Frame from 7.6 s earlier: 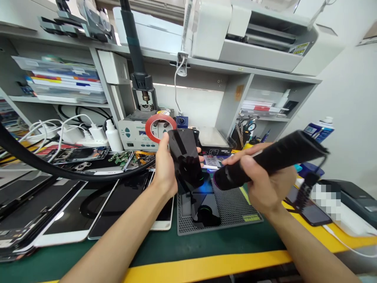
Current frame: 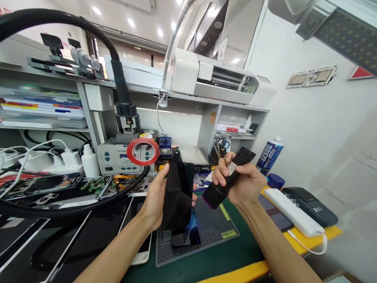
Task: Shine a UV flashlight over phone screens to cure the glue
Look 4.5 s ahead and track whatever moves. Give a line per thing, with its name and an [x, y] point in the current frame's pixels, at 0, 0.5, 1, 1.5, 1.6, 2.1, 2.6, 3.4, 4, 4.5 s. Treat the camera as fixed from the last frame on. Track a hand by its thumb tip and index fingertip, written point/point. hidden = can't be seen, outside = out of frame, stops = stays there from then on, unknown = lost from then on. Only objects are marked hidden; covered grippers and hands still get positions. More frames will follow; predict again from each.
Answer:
black UV flashlight: [230, 176] [230, 176] [233, 175] [237, 176] [236, 175] [240, 175] [240, 174] [238, 175] [217, 191] [212, 182]
black phone screen panel: [178, 194] [179, 195] [179, 196] [179, 195] [179, 195] [178, 194] [178, 194] [178, 196] [162, 180] [158, 175]
left hand: [172, 166]/[194, 178] [172, 166]/[196, 182] [171, 165]/[196, 182] [173, 167]/[195, 182] [172, 166]/[195, 182] [170, 165]/[193, 177] [169, 165]/[193, 179] [172, 167]/[191, 178] [146, 155]/[170, 159] [144, 152]/[165, 153]
right hand: [239, 169]/[231, 162] [238, 169]/[233, 164] [236, 170]/[238, 169] [237, 168]/[241, 169] [236, 167]/[241, 169] [238, 166]/[243, 167] [238, 164]/[244, 166] [246, 163]/[245, 164] [216, 187]/[217, 186] [215, 165]/[210, 177]

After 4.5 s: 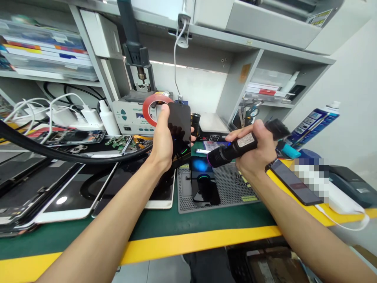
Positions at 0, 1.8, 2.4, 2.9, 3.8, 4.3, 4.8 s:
black UV flashlight: [247, 144] [274, 140] [260, 147] [258, 149] [258, 145] [259, 138] [255, 122]
black phone screen panel: [178, 134] [204, 157] [206, 166] [206, 167] [206, 164] [206, 167] [206, 167]
left hand: [163, 103]/[187, 110] [194, 127]/[212, 134] [196, 139]/[215, 150] [197, 138]/[214, 149] [198, 137]/[215, 147] [198, 138]/[218, 149] [197, 141]/[216, 150]
right hand: [256, 123]/[245, 138] [237, 139]/[246, 143] [224, 151]/[231, 152] [224, 154]/[231, 154] [226, 148]/[233, 150] [226, 138]/[232, 140] [229, 123]/[234, 132]

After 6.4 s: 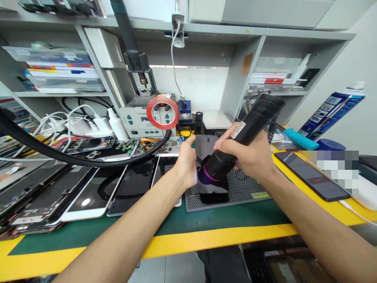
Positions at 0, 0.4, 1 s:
black UV flashlight: [242, 137] [282, 120] [284, 118]
left hand: [199, 137]/[216, 145] [204, 138]/[217, 141] [207, 138]/[220, 143]
right hand: [217, 143]/[220, 144] [255, 124]/[257, 128] [255, 118]/[260, 122]

